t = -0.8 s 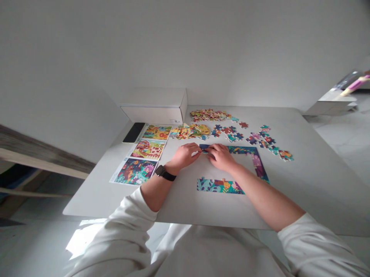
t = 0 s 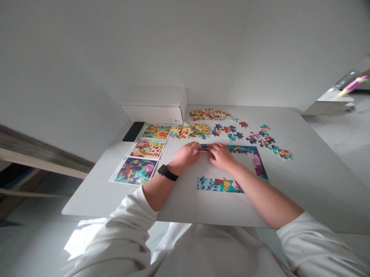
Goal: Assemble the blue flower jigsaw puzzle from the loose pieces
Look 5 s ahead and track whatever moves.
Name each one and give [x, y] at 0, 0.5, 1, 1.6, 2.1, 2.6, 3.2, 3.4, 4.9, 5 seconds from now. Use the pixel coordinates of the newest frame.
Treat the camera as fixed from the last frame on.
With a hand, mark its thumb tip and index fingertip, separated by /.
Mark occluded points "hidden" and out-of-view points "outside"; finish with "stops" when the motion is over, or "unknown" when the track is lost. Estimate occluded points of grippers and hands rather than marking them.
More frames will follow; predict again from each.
red and teal edge puzzle piece: [203, 151] [202, 160] [207, 166] stops
orange and brown puzzle piece: [282, 153] [282, 153] [282, 153] [282, 153] [282, 153] [282, 153] [282, 153] [282, 153] [281, 147] [276, 144]
left hand: [197, 152]/[201, 151] [203, 164]/[202, 161] [197, 148]/[202, 147] [206, 159]/[209, 153] [206, 161]/[210, 154] [207, 162]/[211, 154] [205, 150]/[206, 148] [204, 150]/[206, 149] [207, 162]/[212, 152] [207, 163]/[212, 152]
right hand: [209, 156]/[204, 150] [209, 156]/[203, 150] [210, 155]/[204, 149] [267, 146]/[262, 142] [262, 161]/[258, 158] [276, 152]/[271, 150] [296, 147]/[295, 141] [296, 149]/[293, 143] [283, 148]/[284, 141] unknown

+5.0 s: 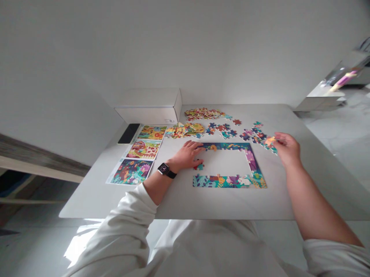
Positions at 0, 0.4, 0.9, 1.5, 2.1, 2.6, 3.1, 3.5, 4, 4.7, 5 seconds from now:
orange and brown puzzle piece: [268, 140] [247, 131] [223, 129] [210, 133] [213, 132] [217, 147] [217, 169] stops
left hand: [202, 161]/[206, 150] [201, 161]/[205, 150] [204, 136]/[206, 132] [209, 128]/[206, 133] [208, 127]/[205, 132] [213, 144]/[211, 146] [212, 168]/[208, 171] [213, 166]/[210, 169] [216, 174]/[211, 169] [201, 144]/[200, 142] [206, 144]/[206, 142]

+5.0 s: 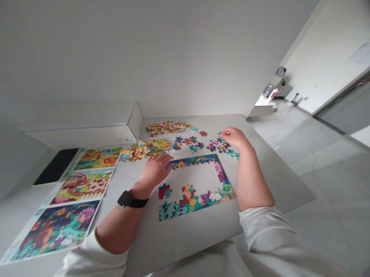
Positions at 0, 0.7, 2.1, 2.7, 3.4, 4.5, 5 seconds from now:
right hand: [222, 136]/[221, 136] [231, 151]/[226, 147] [221, 149]/[215, 144] [245, 149]/[242, 143] [233, 152]/[226, 150] [228, 152]/[224, 149] [223, 151]/[220, 149]

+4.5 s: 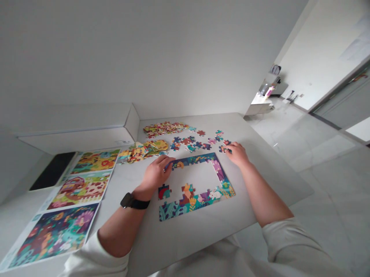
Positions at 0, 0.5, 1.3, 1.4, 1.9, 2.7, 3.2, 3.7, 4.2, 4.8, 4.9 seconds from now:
blue puzzle piece with red-orange patch: [176, 146] [176, 146] [176, 146] [176, 146] [176, 146] [175, 147] [175, 147] [175, 145] [182, 163] stops
left hand: [171, 163]/[175, 159] [171, 164]/[176, 160] [171, 164]/[176, 161] [171, 164]/[175, 161] [168, 162]/[172, 158] [167, 162]/[171, 153] [167, 162]/[171, 152] [168, 160]/[170, 154] [181, 163]/[177, 159] [181, 164]/[175, 164] [179, 163]/[175, 163]
right hand: [226, 150]/[222, 148] [221, 150]/[218, 147] [195, 142]/[190, 141] [196, 142]/[189, 142] [202, 140]/[198, 140] [183, 145]/[175, 145] [175, 150]/[176, 145] [178, 146]/[177, 142] [184, 165]/[185, 155] [184, 166]/[187, 164] [185, 165]/[189, 164]

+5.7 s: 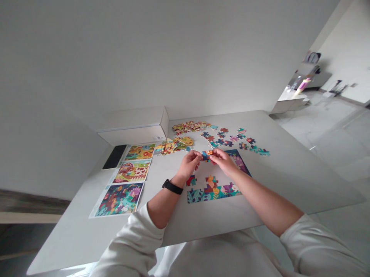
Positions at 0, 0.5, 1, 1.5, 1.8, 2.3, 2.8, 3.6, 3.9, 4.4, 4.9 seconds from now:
blue puzzle piece with red-orange patch: [206, 155] [208, 154] [207, 154] [205, 160] [207, 157] [209, 159] [209, 168] stops
left hand: [204, 154]/[200, 157] [206, 157]/[203, 159] [205, 155]/[201, 159] [204, 155]/[201, 157] [207, 159]/[203, 158] [208, 163]/[205, 159] [208, 169]/[206, 165] [206, 171]/[208, 165] [207, 174]/[208, 167] [208, 174]/[207, 169] [202, 159]/[203, 157]
right hand: [209, 156]/[210, 157] [209, 154]/[211, 155] [211, 152]/[212, 154] [206, 163]/[208, 163] [208, 163]/[210, 162] [211, 157]/[210, 156] [211, 170]/[211, 167] [213, 171]/[212, 169] [213, 172]/[212, 169] [212, 173]/[212, 169] [230, 143]/[228, 142]

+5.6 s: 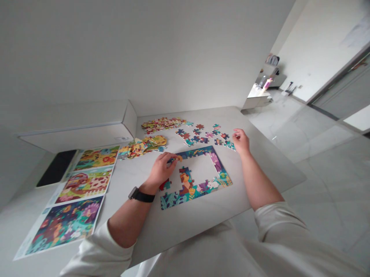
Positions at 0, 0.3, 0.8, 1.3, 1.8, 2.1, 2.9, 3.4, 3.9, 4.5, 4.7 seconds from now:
purple and orange puzzle piece: [219, 142] [219, 142] [219, 142] [219, 142] [220, 141] [220, 142] [224, 144] [221, 144] [222, 144] [196, 143] [181, 151]
left hand: [176, 160]/[177, 158] [176, 160]/[177, 159] [176, 160]/[178, 159] [174, 159]/[178, 159] [172, 158]/[177, 157] [172, 159]/[177, 156] [174, 159]/[176, 156] [170, 154]/[171, 152] [165, 152]/[168, 151] [163, 149]/[164, 151] [166, 150]/[165, 152]
right hand: [234, 136]/[232, 131] [231, 138]/[229, 131] [228, 140]/[223, 139] [222, 144]/[218, 144] [223, 143]/[221, 143] [223, 143]/[222, 143] [231, 147]/[230, 145] [223, 146]/[223, 143] [220, 145]/[224, 144] [196, 144]/[201, 141] [180, 151]/[185, 148]

